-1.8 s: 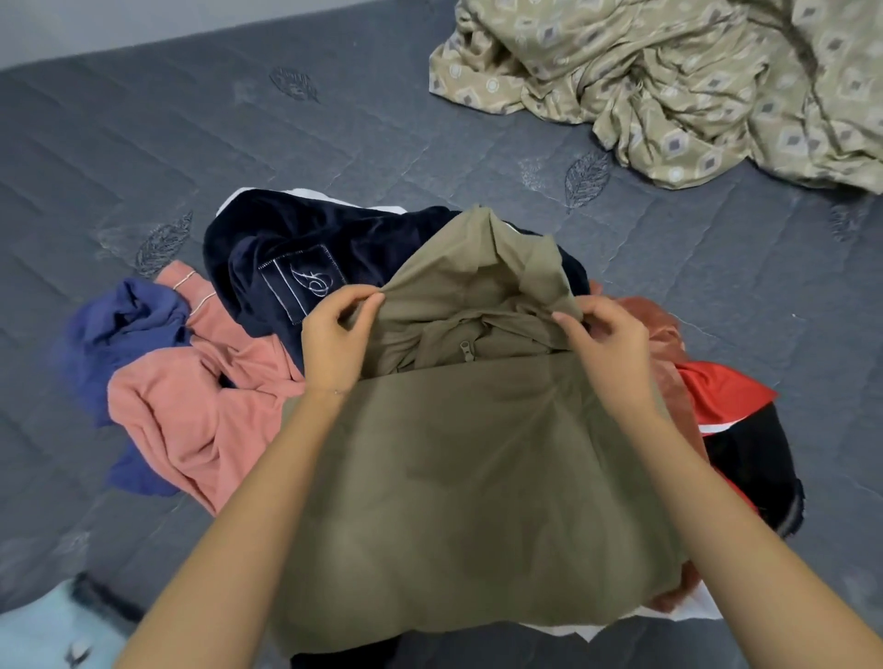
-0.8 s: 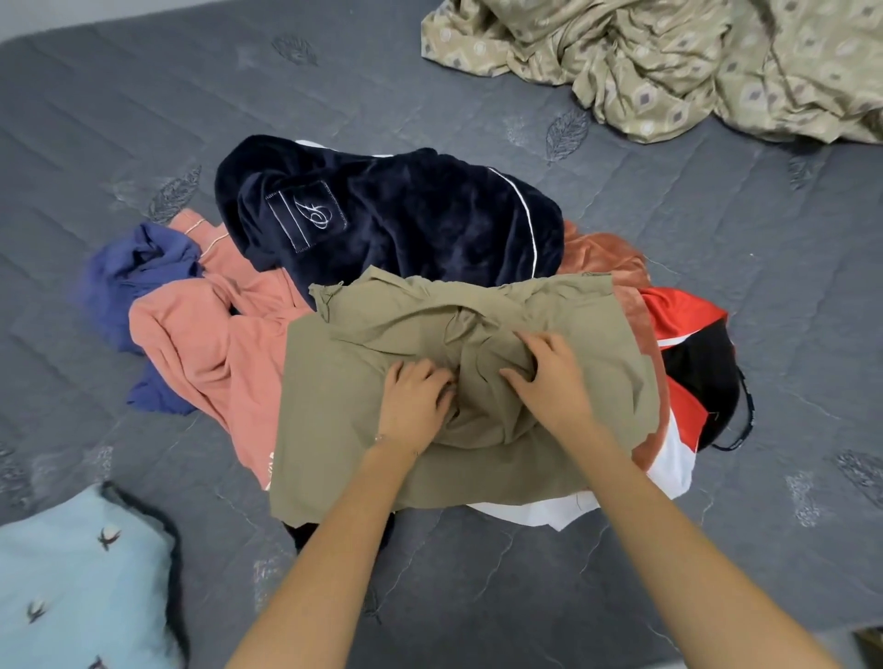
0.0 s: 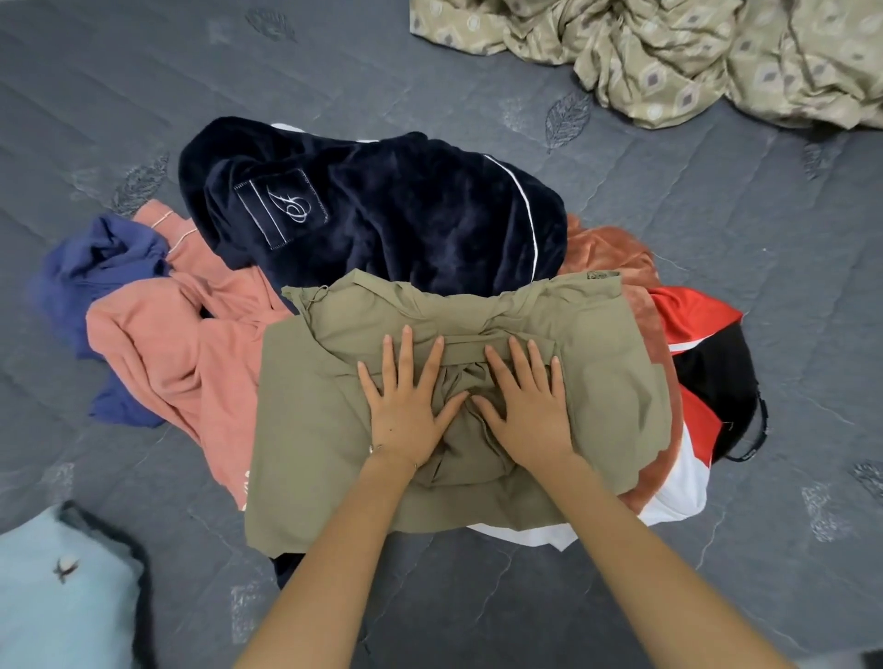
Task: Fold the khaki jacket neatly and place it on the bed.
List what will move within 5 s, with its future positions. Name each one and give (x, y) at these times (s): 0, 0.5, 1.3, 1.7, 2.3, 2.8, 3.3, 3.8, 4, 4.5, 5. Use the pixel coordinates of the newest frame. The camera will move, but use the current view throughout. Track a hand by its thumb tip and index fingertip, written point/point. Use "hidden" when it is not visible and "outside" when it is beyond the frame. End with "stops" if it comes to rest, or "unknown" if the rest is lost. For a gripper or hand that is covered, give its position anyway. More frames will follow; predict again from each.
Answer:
khaki jacket: (453, 408) (449, 404) (440, 402) (430, 401) (372, 398) (360, 402) (354, 415) (352, 420) (351, 423) (353, 433) (278, 485)
left hand: (460, 386)/(432, 342) (498, 436)/(468, 375) (529, 413)/(492, 366) (505, 414)/(475, 367) (206, 415)/(234, 391) (351, 457)/(337, 394) (263, 463)/(260, 439) (311, 519)/(282, 539) (302, 503)/(282, 529) (292, 520)/(283, 519) (69, 575)/(53, 571)
right hand: (477, 390)/(493, 354) (594, 394)/(637, 372) (577, 376)/(598, 358) (575, 358)/(572, 342) (263, 406)/(262, 364) (340, 378)/(355, 331) (321, 350)/(344, 322) (323, 354)/(356, 317) (327, 373)/(353, 348) (349, 397)/(359, 384) (246, 487)/(278, 448)

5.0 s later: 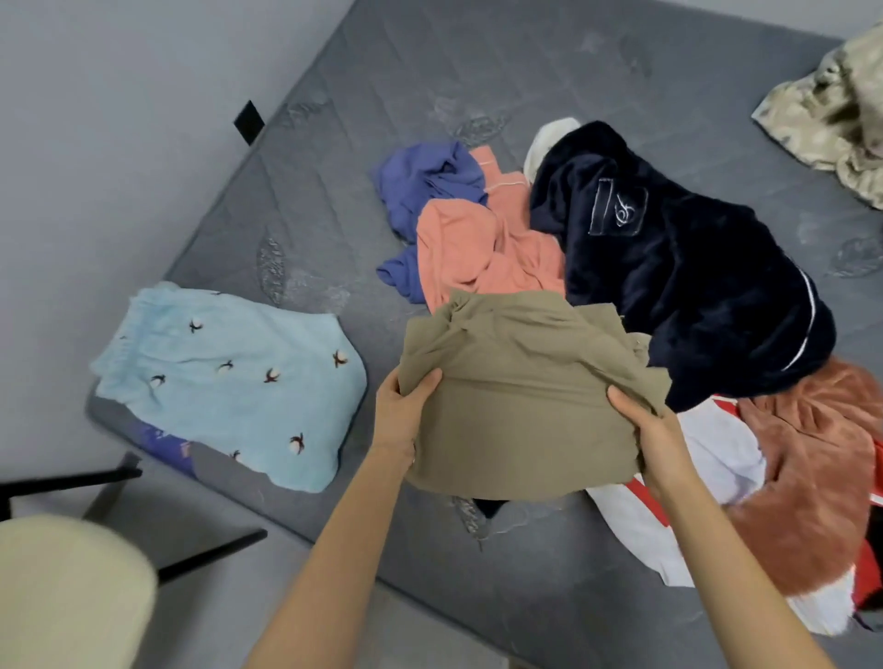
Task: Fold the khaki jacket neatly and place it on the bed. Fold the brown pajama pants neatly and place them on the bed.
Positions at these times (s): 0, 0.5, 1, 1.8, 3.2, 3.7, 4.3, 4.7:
khaki jacket: (527, 396) (230, 363) (227, 367) (262, 360) stops
brown fleece pajama pants: (807, 469) (807, 469) (807, 469) (807, 469) (807, 469) outside outside outside
left hand: (440, 369)/(433, 361) (146, 311)/(143, 313) (166, 332)/(152, 321) (227, 369)/(242, 326) (725, 445)/(714, 388) (794, 529)/(780, 512) outside outside
right hand: (607, 387)/(602, 375) (276, 375)/(293, 366) (263, 372)/(299, 365) (268, 362)/(313, 335) (814, 515)/outside (862, 544)/(863, 554) outside outside

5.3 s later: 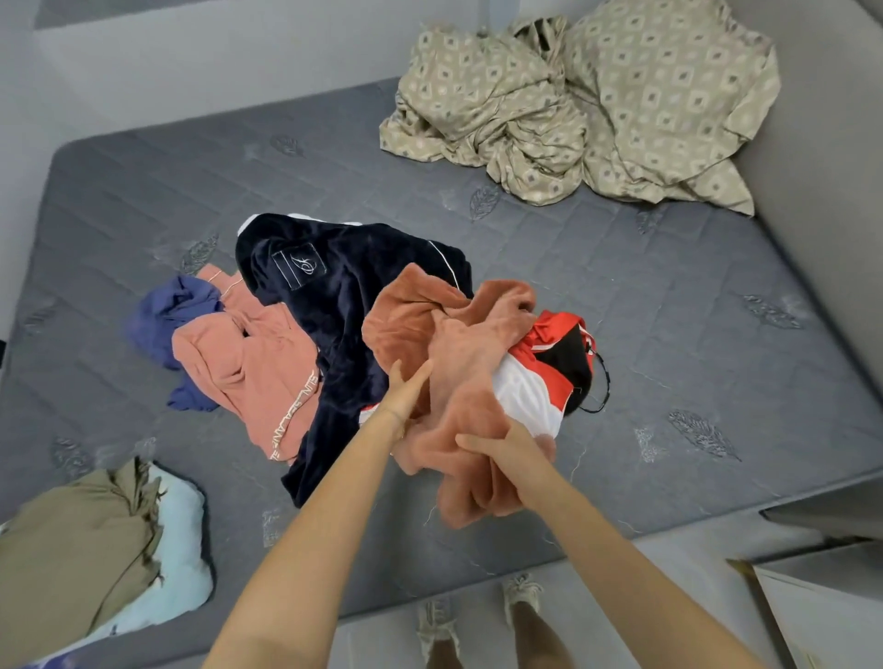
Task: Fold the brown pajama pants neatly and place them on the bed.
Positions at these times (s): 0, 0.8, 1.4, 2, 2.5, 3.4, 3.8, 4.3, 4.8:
brown fleece pajama pants: (458, 379) (462, 368) (455, 375) (371, 333) (281, 251) hidden outside (130, 39) (122, 37)
left hand: (431, 357)/(400, 359) (407, 341)/(392, 341) (391, 354)/(373, 358) (214, 323)/(206, 325) outside unknown
right hand: (457, 441)/(457, 420) (441, 313)/(451, 271) (413, 303)/(427, 301) (369, 139)/(374, 161) outside unknown

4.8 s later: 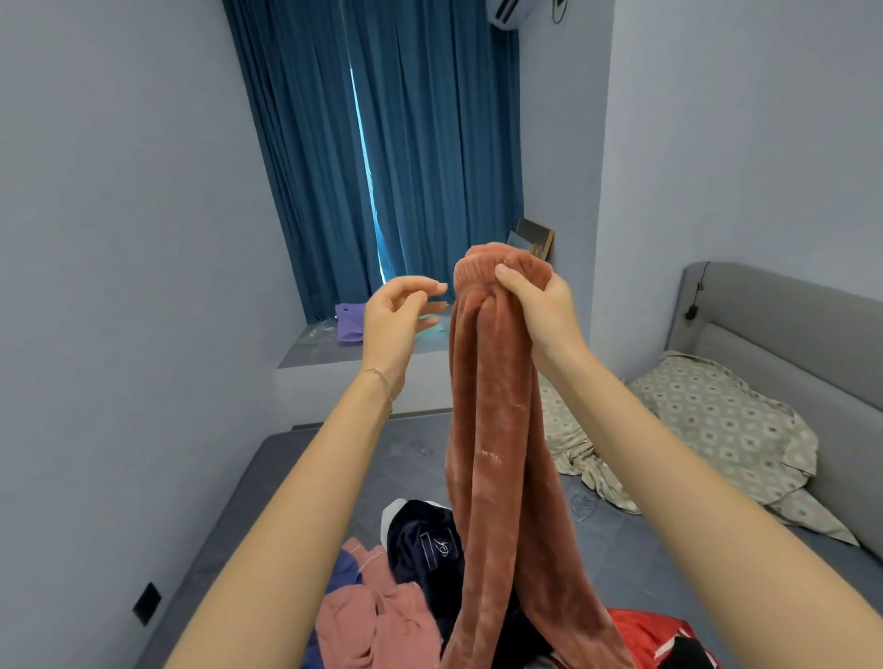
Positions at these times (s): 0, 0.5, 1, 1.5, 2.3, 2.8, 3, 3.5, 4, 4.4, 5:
brown fleece pajama pants: (499, 448) (450, 461) (439, 499) (377, 491) (367, 604) outside outside outside outside outside outside
left hand: (423, 302)/(439, 289) (402, 294)/(420, 303) (431, 347)/(435, 337) (314, 454)/(326, 450) (334, 502)/(332, 514) (516, 586)/(516, 594) (562, 587)/(563, 594) (563, 599)/(557, 588) (459, 668)/(449, 635) outside outside
right hand: (499, 271)/(493, 262) (462, 274)/(446, 273) (424, 381)/(428, 359) (335, 319)/(331, 331) (449, 487)/(453, 494) (610, 604)/(616, 614) (656, 615)/(656, 616) (637, 632)/(653, 609) (512, 665)/(521, 625) outside/(417, 665) outside

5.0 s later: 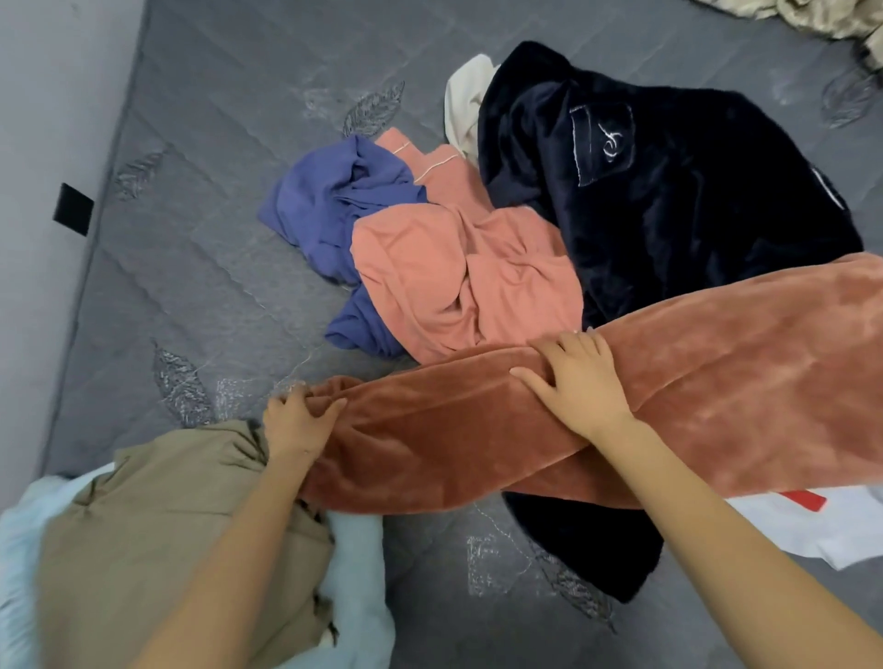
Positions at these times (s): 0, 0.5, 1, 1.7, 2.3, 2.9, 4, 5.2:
brown fleece pajama pants: (642, 407) (622, 388) (672, 389) (672, 389) (696, 383) (705, 389) (464, 377) (469, 381)
left hand: (340, 402)/(305, 397) (318, 339)/(292, 354) (507, 357)/(481, 306) outside outside (776, 298)/(790, 289) (333, 387)/(315, 373) (344, 386)/(326, 375)
right hand: (515, 369)/(535, 346) (506, 323)/(518, 315) (614, 367)/(635, 320) outside outside (727, 358)/(746, 340) (538, 365)/(591, 306) (582, 363)/(606, 341)

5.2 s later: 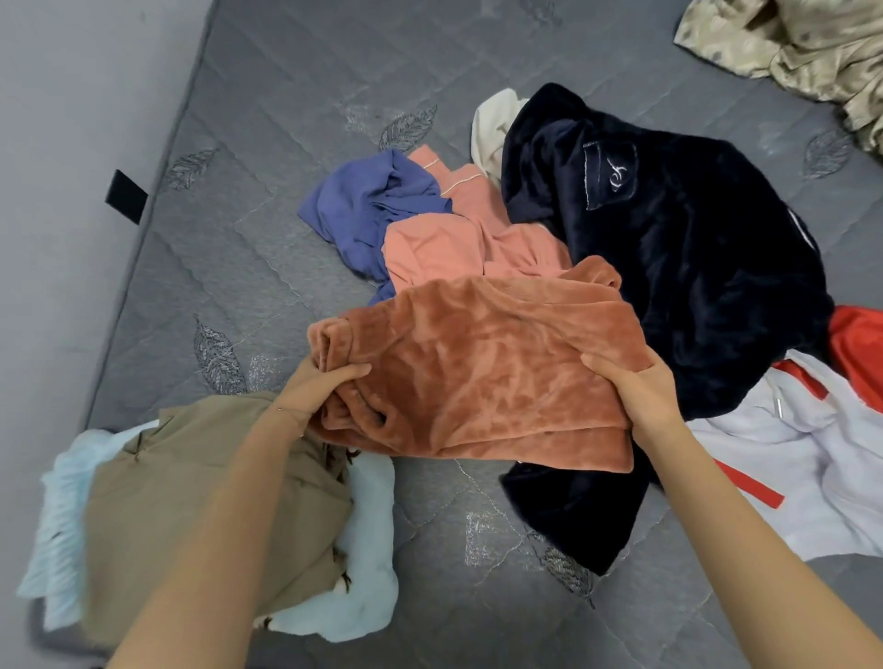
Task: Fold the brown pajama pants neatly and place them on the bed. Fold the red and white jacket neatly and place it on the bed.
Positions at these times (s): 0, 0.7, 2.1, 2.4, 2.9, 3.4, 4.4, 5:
brown fleece pajama pants: (480, 370) (245, 466) (227, 491) stops
red and white jacket: (807, 448) (807, 448) (807, 448) (807, 448) (807, 448) (807, 448) (797, 443) outside
left hand: (373, 364)/(357, 354) outside/(37, 480) (130, 546)/(133, 498) (197, 577)/(188, 490) (661, 580)/(607, 451) outside (773, 431)/(770, 423) outside
right hand: (580, 357)/(602, 341) (336, 461)/(373, 439) (236, 531)/(280, 476) (264, 544)/(311, 457) (761, 580)/(843, 454) outside outside outside

